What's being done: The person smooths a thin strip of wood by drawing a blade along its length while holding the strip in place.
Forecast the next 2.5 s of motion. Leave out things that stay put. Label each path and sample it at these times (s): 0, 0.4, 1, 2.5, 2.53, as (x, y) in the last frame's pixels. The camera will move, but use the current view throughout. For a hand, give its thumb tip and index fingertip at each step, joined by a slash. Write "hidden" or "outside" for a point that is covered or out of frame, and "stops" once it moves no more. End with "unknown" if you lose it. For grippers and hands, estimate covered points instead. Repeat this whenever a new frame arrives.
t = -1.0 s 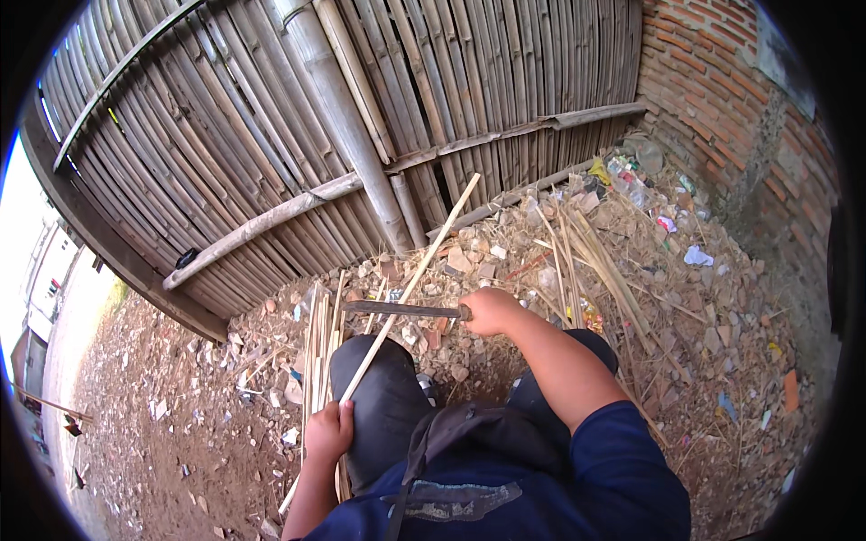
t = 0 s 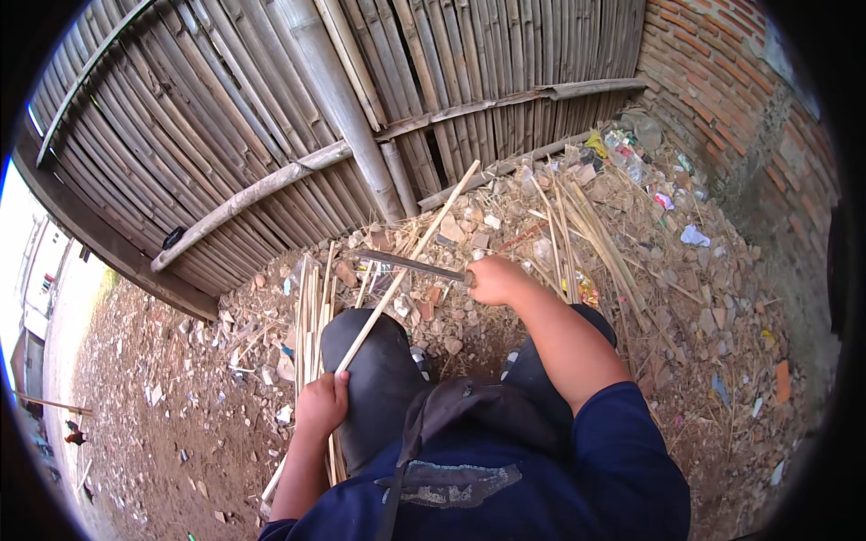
long metal knife: (418, 266) (442, 236) (434, 240) (439, 248) (434, 253)
right hand: (474, 293)/(471, 282) (487, 276)/(489, 265) (479, 282)/(481, 268) (487, 271)/(493, 257) (483, 276)/(490, 263)

